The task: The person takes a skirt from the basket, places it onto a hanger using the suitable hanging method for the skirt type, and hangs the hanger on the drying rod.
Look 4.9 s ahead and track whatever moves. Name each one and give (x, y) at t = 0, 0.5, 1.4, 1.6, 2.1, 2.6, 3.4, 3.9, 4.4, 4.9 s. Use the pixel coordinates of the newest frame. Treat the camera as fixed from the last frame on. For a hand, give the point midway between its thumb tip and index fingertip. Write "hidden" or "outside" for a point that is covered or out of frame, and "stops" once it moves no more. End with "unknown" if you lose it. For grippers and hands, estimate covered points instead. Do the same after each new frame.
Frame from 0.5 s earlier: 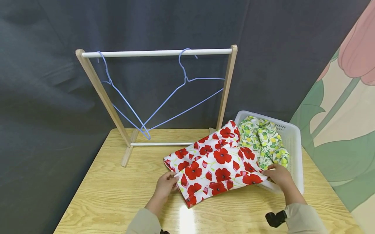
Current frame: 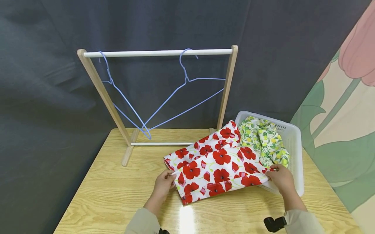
white skirt with red flowers: (213, 164) (211, 164) (206, 165) (206, 165) (204, 167) (200, 172) (198, 180) (199, 183) (198, 185) (196, 186)
left hand: (181, 173) (174, 172) (164, 171) (164, 171) (161, 172) (160, 172) (160, 176) (160, 183) (159, 184) (161, 170)
right hand: (274, 171) (271, 172) (259, 173) (259, 174) (255, 180) (249, 188) (250, 202) (253, 209) (250, 190) (240, 175)

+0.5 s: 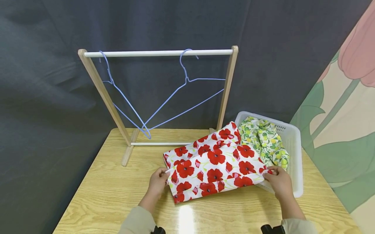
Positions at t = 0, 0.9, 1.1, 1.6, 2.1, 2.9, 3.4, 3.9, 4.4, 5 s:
white skirt with red flowers: (211, 164) (206, 165) (206, 165) (204, 167) (200, 172) (198, 180) (199, 183) (198, 185) (196, 186) (195, 187)
left hand: (174, 172) (164, 171) (164, 171) (161, 172) (160, 172) (160, 176) (160, 183) (159, 184) (161, 170) (160, 162)
right hand: (271, 172) (259, 174) (258, 174) (254, 181) (249, 188) (249, 203) (253, 209) (249, 190) (239, 175) (229, 171)

